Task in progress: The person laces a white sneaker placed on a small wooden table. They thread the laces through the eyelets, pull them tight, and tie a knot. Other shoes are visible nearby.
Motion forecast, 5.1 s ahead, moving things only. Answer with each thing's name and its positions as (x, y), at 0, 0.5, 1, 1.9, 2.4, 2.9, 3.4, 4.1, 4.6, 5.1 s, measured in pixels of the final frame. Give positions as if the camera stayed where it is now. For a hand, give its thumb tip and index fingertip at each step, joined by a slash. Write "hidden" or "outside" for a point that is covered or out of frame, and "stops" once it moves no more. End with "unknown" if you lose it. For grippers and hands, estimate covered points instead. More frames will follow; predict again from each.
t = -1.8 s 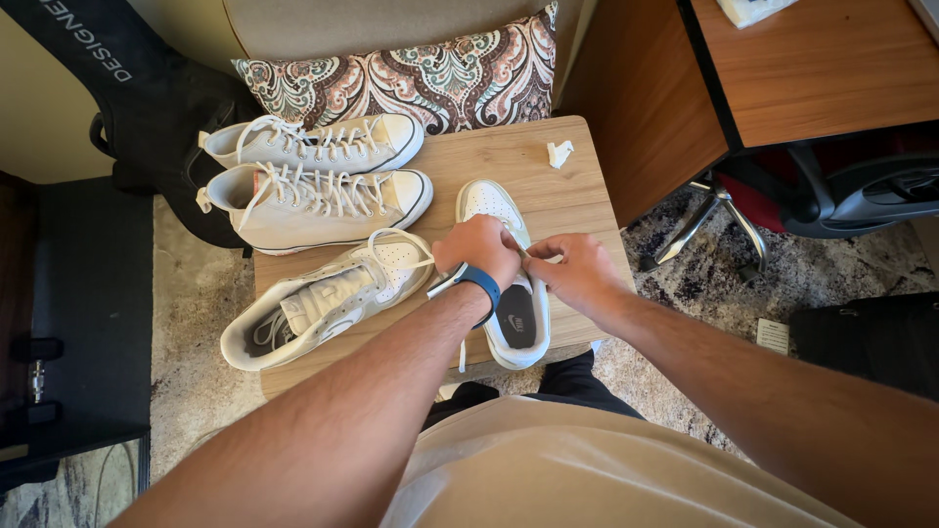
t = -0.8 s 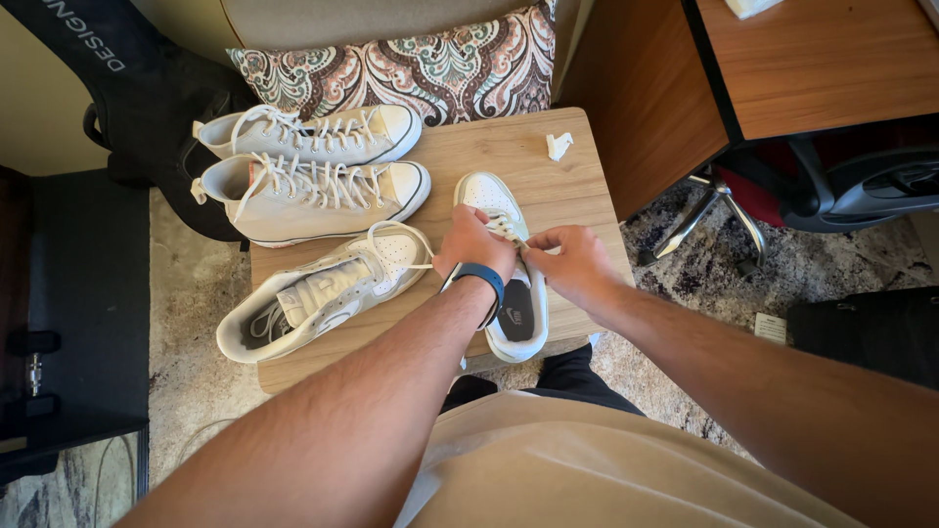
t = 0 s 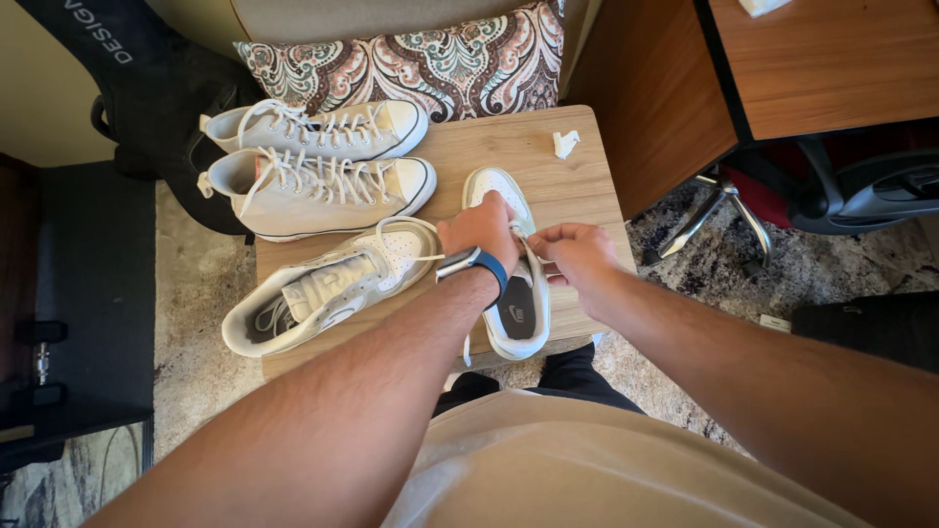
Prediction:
white shoelace: (521, 239) (495, 236) (491, 231) (511, 227) (517, 235) (521, 240) (521, 238) (536, 248) (522, 243) (510, 248)
left hand: (516, 238)/(504, 215) (436, 105)/(423, 127) (440, 99)/(454, 128) (499, 133)/(502, 153) (500, 249)/(505, 190) (488, 257)/(473, 209) (492, 257)/(481, 231) (505, 260)/(508, 242) (521, 269)/(515, 261) (484, 245)/(465, 205)
right hand: (533, 240)/(532, 245) (583, 228)/(573, 234) (560, 236)/(552, 241) (547, 237)/(550, 245) (562, 237)/(555, 244) (584, 249)/(573, 253) (578, 253)/(570, 259) (557, 260)/(541, 267) (538, 231)/(509, 248) (520, 268)/(505, 252)

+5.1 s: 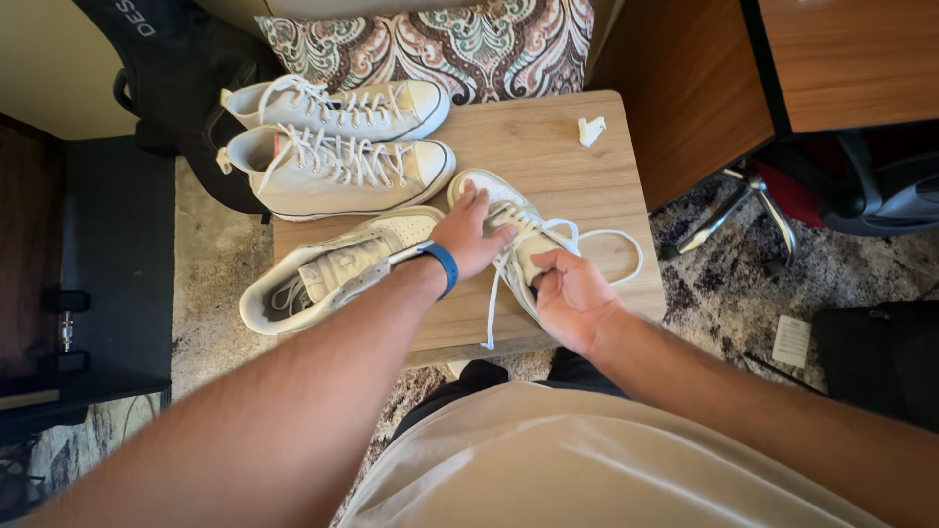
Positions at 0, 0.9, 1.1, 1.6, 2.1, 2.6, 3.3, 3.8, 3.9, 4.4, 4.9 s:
white shoelace: (528, 235) (528, 233) (526, 233) (523, 234) (526, 239) (523, 240) (516, 242) (516, 241) (516, 244) (518, 250) (525, 243)
left hand: (502, 230)/(483, 189) (492, 231)/(495, 211) (504, 246)/(507, 231) (512, 256)/(520, 243) (510, 257)/(521, 245) (498, 269)/(499, 232) (502, 259)/(498, 276) (397, 192)/(393, 226) (328, 163)/(324, 196) outside/(43, 32) (397, 120)/(395, 164)
right hand: (537, 256)/(522, 238) (536, 259)/(529, 240) (531, 263)/(527, 246) (535, 262)/(532, 245) (533, 263)/(528, 240) (534, 257)/(525, 243) (557, 215)/(554, 228) (719, 82)/(711, 88) (784, 43)/(782, 49) outside outside

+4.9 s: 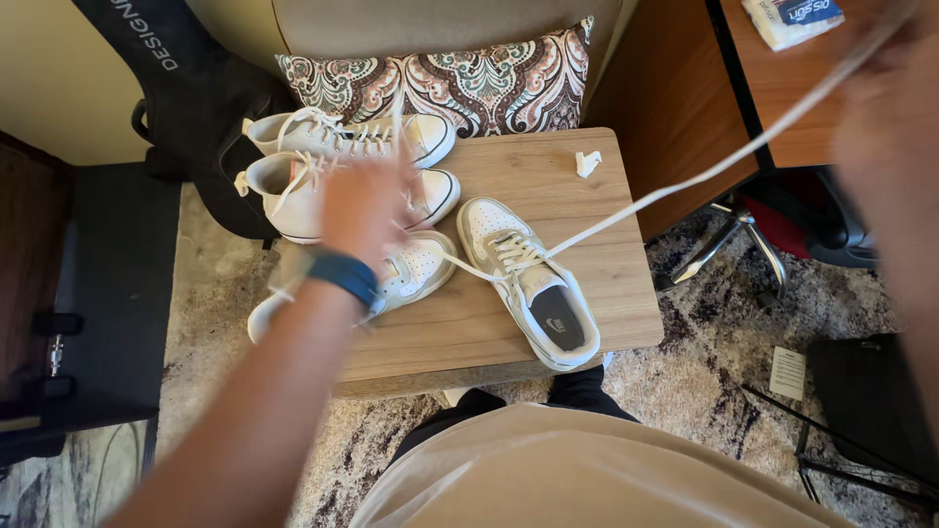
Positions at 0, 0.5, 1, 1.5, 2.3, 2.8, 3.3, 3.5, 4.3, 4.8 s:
white shoelace: (525, 261) (505, 265) (503, 268) (506, 271) (501, 274) (482, 285) (479, 298) (481, 300) (508, 277) (514, 272)
left hand: (412, 148)/(408, 188) (514, 292)/(501, 300) (507, 293)/(504, 294) (511, 296)/(506, 298) (490, 285)/(492, 302) (384, 309)/(392, 318) (284, 400)/(293, 407) (287, 407)/(297, 415) (388, 383)/(378, 380) (496, 299)/(488, 298)
right hand: (854, 65)/(864, 39) (527, 264)/(512, 230) (518, 285)/(519, 238) (521, 290)/(524, 244) (516, 294)/(510, 259) (530, 304)/(524, 262) (536, 299)/(526, 258) (549, 272)/(536, 243) (552, 257)/(545, 247) (548, 242)/(555, 260)

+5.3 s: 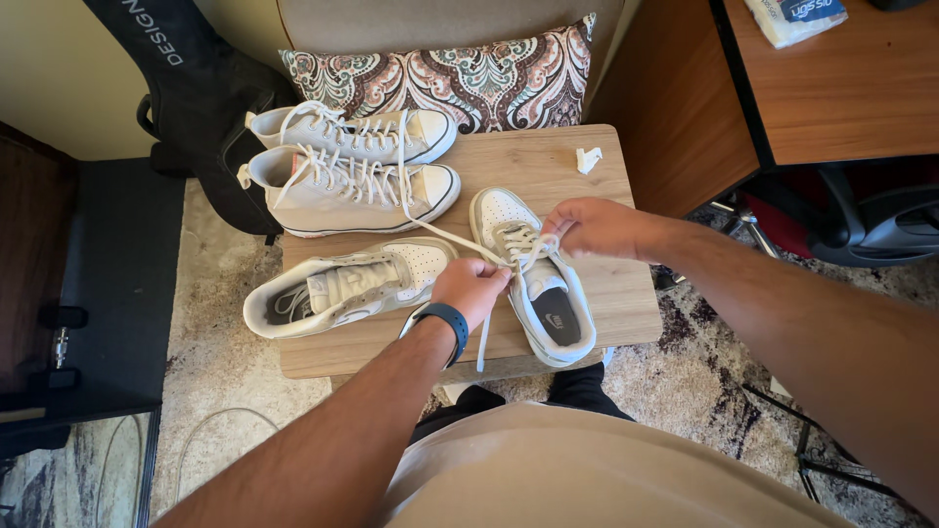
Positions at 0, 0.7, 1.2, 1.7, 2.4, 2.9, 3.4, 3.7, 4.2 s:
white shoelace: (521, 258) (517, 258) (518, 259) (519, 259) (517, 263) (515, 260) (495, 252) (507, 261) (528, 251)
left hand: (510, 269)/(506, 283) (499, 268)/(499, 283) (506, 263)/(502, 288) (498, 269)/(498, 280) (508, 275)/(504, 285) (442, 192)/(462, 198) outside (342, 119)/(350, 100) (548, 269)/(533, 259)
right hand: (560, 247)/(547, 242) (548, 251)/(544, 240) (540, 261)/(541, 235) (543, 267)/(550, 234) (548, 266)/(556, 259) (547, 270)/(558, 259) (551, 273)/(560, 256) (559, 275)/(566, 262) (558, 264)/(564, 259)

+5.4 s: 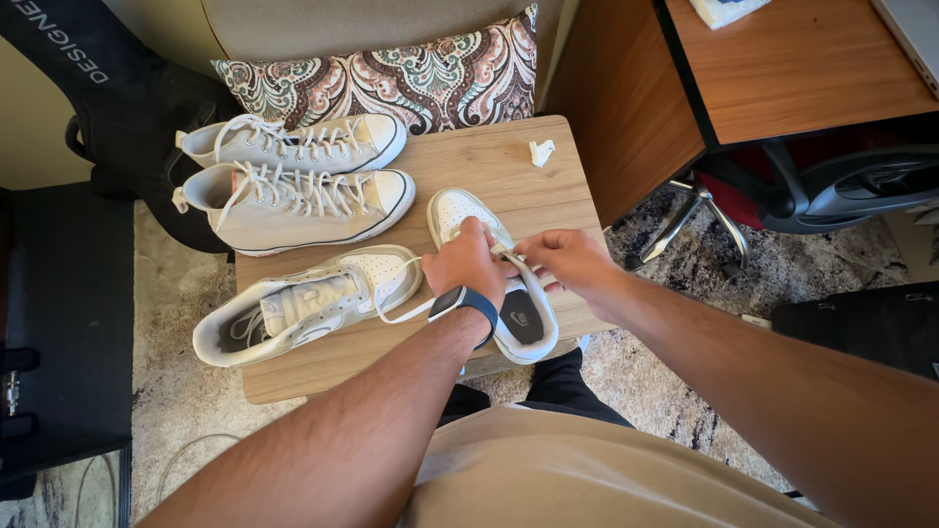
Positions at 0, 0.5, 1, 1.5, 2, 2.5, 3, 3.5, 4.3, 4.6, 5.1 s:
white shoelace: (496, 254) (489, 251) (468, 256) (472, 258) (481, 260) (485, 257) (490, 258) (505, 257) stops
left hand: (510, 265)/(495, 250) (484, 230)/(479, 220) (390, 161)/(416, 189) (415, 147)/(442, 188) (422, 154)/(450, 194) (440, 161)/(458, 200) (458, 161)/(472, 203) (497, 271)/(491, 231) (496, 284)/(490, 236) (495, 293)/(490, 242) (492, 283)/(465, 252)
right hand: (522, 249)/(517, 258) (534, 251)/(532, 252) (518, 252)/(522, 267) (541, 240)/(536, 256) (541, 236)/(537, 257) (551, 238)/(541, 253) (550, 236)/(544, 247) (559, 236)/(552, 250) (545, 250)/(540, 257) (520, 261)/(525, 272) (536, 262)/(536, 268)

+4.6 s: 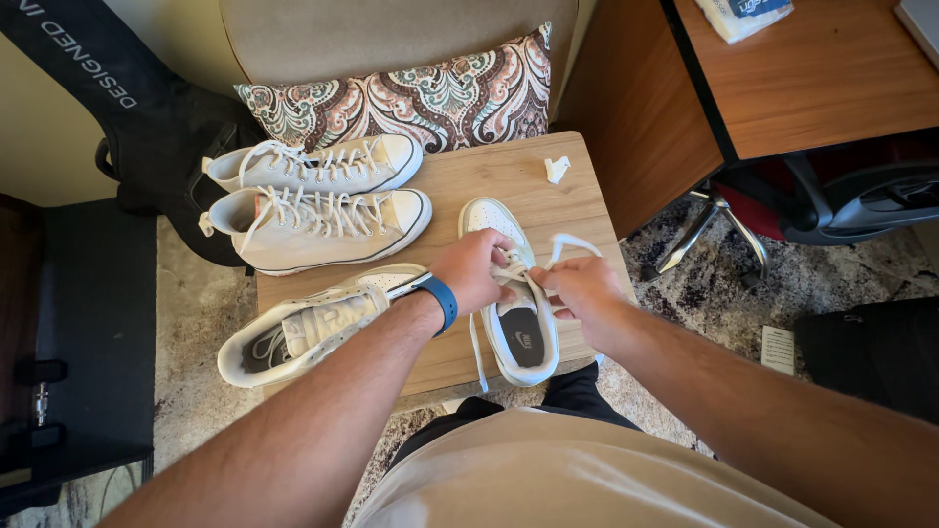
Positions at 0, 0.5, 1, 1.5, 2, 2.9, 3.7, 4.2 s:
white shoelace: (525, 268) (521, 265) (524, 269) (581, 254) (597, 252) (495, 280) (497, 286) (482, 294)
left hand: (511, 300)/(506, 249) (508, 290)/(481, 259) (507, 297)/(469, 268) (509, 295)/(468, 277) (511, 297)/(474, 292) (493, 297)/(481, 296) (471, 286)/(470, 300) (370, 308)/(376, 317)
right hand: (536, 268)/(541, 278) (552, 269)/(552, 274) (576, 255)/(579, 256) (768, 181)/(758, 188) (892, 142)/(887, 144) (506, 294)/(512, 292) (508, 317)/(516, 294) (513, 324)/(524, 291)

